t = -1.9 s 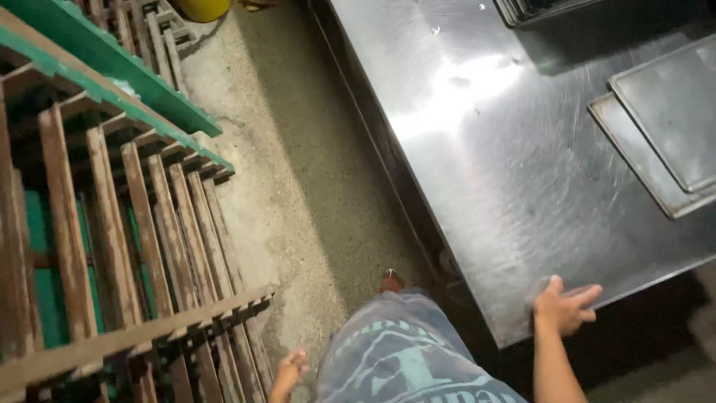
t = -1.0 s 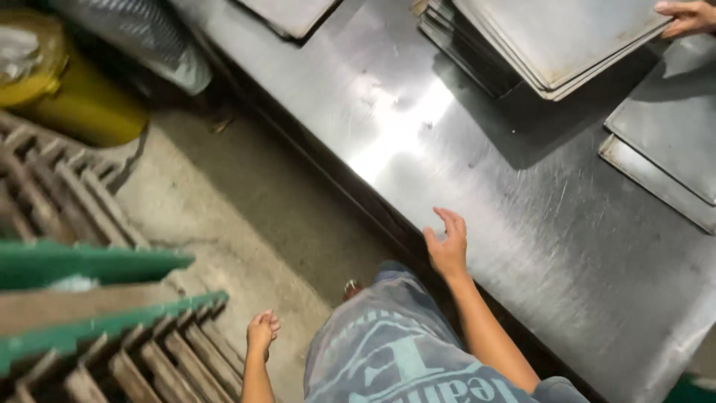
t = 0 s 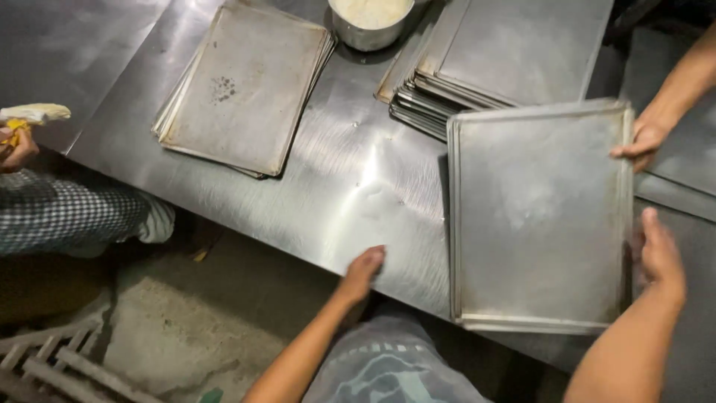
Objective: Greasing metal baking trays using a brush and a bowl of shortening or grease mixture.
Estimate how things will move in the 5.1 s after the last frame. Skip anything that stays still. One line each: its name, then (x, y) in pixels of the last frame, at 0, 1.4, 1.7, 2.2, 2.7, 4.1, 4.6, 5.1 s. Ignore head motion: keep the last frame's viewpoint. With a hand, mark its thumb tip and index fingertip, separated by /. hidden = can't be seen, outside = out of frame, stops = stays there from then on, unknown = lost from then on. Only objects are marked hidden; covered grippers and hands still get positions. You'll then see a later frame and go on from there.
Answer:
yellow-handled brush: hidden hidden (328, 56) (332, 37) (299, 27) (319, 74) (410, 150) (382, 192)
metal baking tray: (543, 215) (415, 206) (399, 221) (406, 228) (398, 195) (390, 191) stops
stack of metal baking trays: (540, 219) (414, 212) (400, 227) (406, 233) (399, 199) (391, 197) (392, 202) (391, 204)
left hand: (378, 256)/(383, 250) (334, 240)/(326, 256) (323, 251)/(314, 255) (326, 261)/(320, 249) (315, 248)/(312, 236) (324, 194)/(318, 195) (323, 189)/(319, 190) (329, 195)/(327, 202)
right hand: (633, 208)/(673, 212) (445, 289)/(460, 287) (410, 228)/(425, 208) (329, 56)/(352, 45) (277, 47)/(290, 9) (314, 80)/(323, 75) (419, 148)/(418, 146) (383, 195)/(391, 189)

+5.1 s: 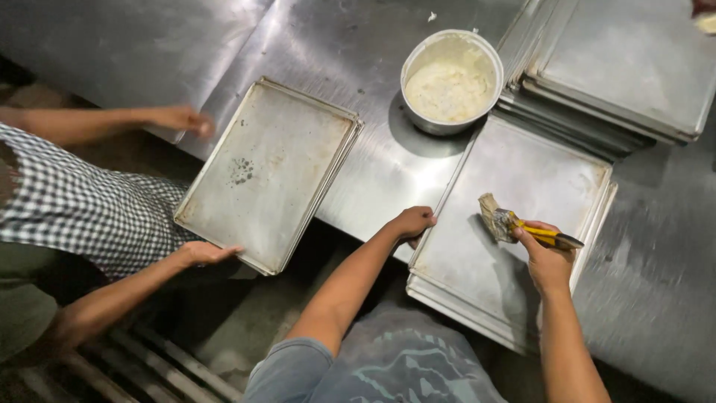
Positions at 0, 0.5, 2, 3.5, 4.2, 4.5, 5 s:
yellow-handled brush: (521, 228) (469, 244) (506, 113) (562, 333) outside outside (617, 349)
metal baking tray: (512, 226) (497, 199) (462, 186) (505, 199) (636, 286) (653, 283) (640, 311)
stack of metal baking trays: (512, 235) (497, 206) (462, 194) (450, 233) stops
left hand: (438, 219)/(434, 226) (418, 206)/(415, 215) (380, 198)/(377, 206) (435, 220)/(422, 225) (567, 302)/(558, 292) (568, 308)/(551, 298) (493, 290)/(497, 277)
right hand: (520, 230)/(529, 223) (467, 253)/(472, 246) (501, 119)/(509, 115) (555, 341)/(565, 336) outside outside (636, 362)/(644, 357)

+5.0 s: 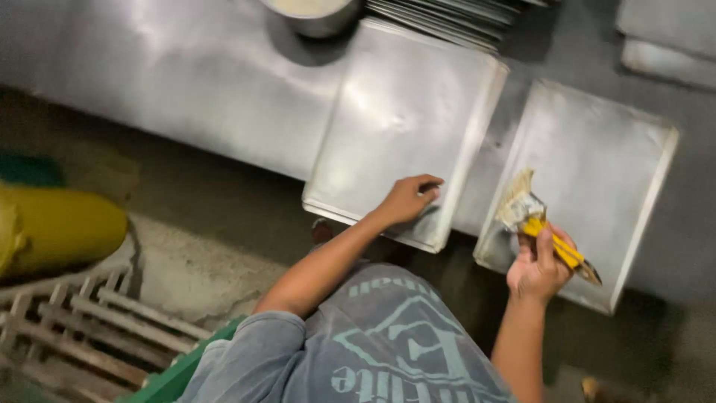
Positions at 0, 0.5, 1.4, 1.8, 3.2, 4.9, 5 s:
yellow-handled brush: (536, 226) (419, 162) outside outside (337, 166) (411, 48) (388, 62)
metal baking tray: (405, 132) (405, 132) (396, 148) (392, 150) (373, 118) (367, 112) (366, 111)
left hand: (437, 193)/(441, 181) (325, 150)/(318, 123) (331, 153)/(335, 141) (329, 153)/(334, 140) (308, 133)/(309, 133) (299, 130)/(296, 131) (298, 129)/(295, 130)
right hand: (550, 234)/(557, 230) (433, 164)/(433, 161) outside outside (339, 170)/(345, 161) (405, 50)/(414, 49) (390, 71)/(395, 66)

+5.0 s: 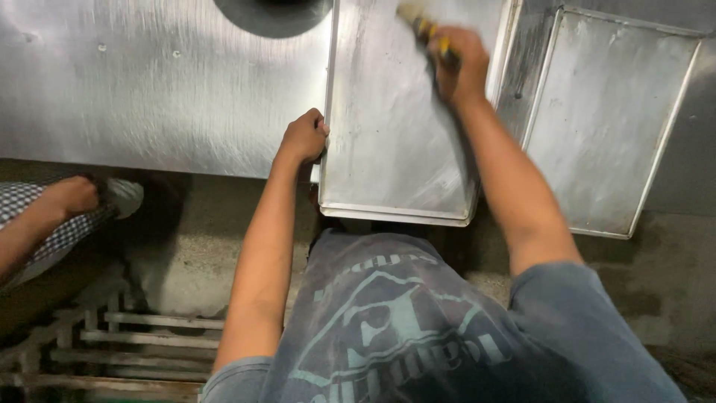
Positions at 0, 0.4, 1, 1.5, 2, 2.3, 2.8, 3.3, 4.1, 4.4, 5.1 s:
yellow-handled brush: (431, 32) (414, 209) (492, 29) (450, 208) (454, 90) outside (404, 197) (428, 165) (436, 163) (435, 156) (376, 164)
metal baking tray: (408, 95) (416, 96) (411, 95) (410, 96) (413, 101) (423, 94) (435, 99) (444, 115) (446, 109) (449, 111) (422, 94)
left hand: (325, 126)/(321, 128) (328, 125)/(322, 125) (326, 123)/(322, 124) (333, 120)/(330, 125) (335, 124)/(330, 122) (341, 121)/(336, 122) (350, 123)/(347, 129) (356, 128)/(353, 132) (353, 123)/(350, 125) (354, 124)/(351, 123) (329, 115)/(326, 123)
right hand: (433, 43)/(439, 37) (422, 213)/(420, 205) (496, 47)/(501, 41) (452, 221)/(453, 214) (458, 93)/(458, 80) (479, 7)/outside (410, 206)/(407, 198) (423, 172)/(425, 163) (428, 163)/(432, 151) (426, 161)/(429, 149) (375, 170)/(375, 159)

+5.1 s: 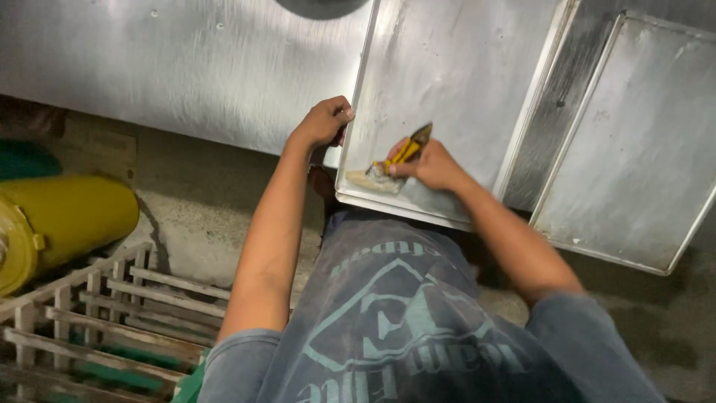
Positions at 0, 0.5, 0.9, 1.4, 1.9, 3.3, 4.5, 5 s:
yellow-handled brush: (393, 165) outside (400, 114) (435, 99) outside hidden (524, 32) (485, 183)
metal baking tray: (447, 101) (436, 96) (440, 93) (439, 88) (437, 90) (432, 93) (427, 96) (428, 99)
left hand: (353, 114)/(349, 121) (348, 112)/(345, 122) (349, 108)/(345, 117) (347, 110)/(344, 118) (348, 111)/(344, 118) (346, 107)/(342, 116) (341, 107)/(337, 107) (347, 105)/(342, 110)
right hand: (391, 171)/(392, 160) outside (402, 121)/(401, 112) (434, 110)/(436, 98) outside outside (515, 42)/(514, 37) (486, 191)/(487, 179)

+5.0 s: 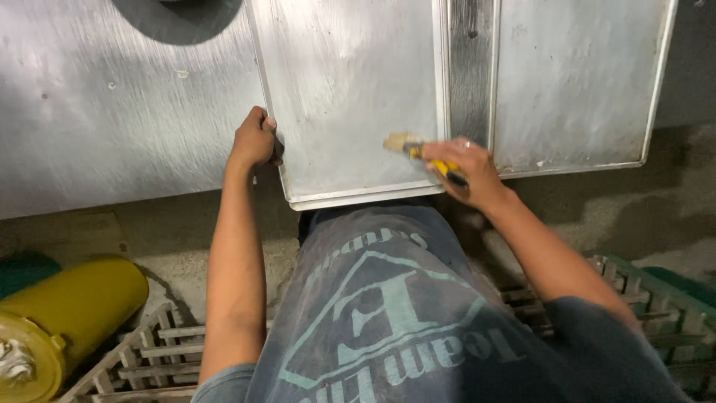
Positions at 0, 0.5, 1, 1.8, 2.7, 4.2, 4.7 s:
yellow-handled brush: (426, 157) (413, 57) (412, 101) (411, 170) outside hidden hidden
metal baking tray: (352, 84) (349, 81) (354, 91) (360, 85) (695, 33) (594, 31) (594, 31)
left hand: (272, 119)/(271, 125) (267, 122)/(262, 124) (272, 128)/(268, 131) (276, 123)/(272, 133) (584, 64)/(568, 72) (305, 120)/(294, 97) (297, 117)/(288, 95)
right hand: (430, 165)/(426, 154) (416, 67)/(410, 55) outside (406, 183)/(406, 172) outside unknown

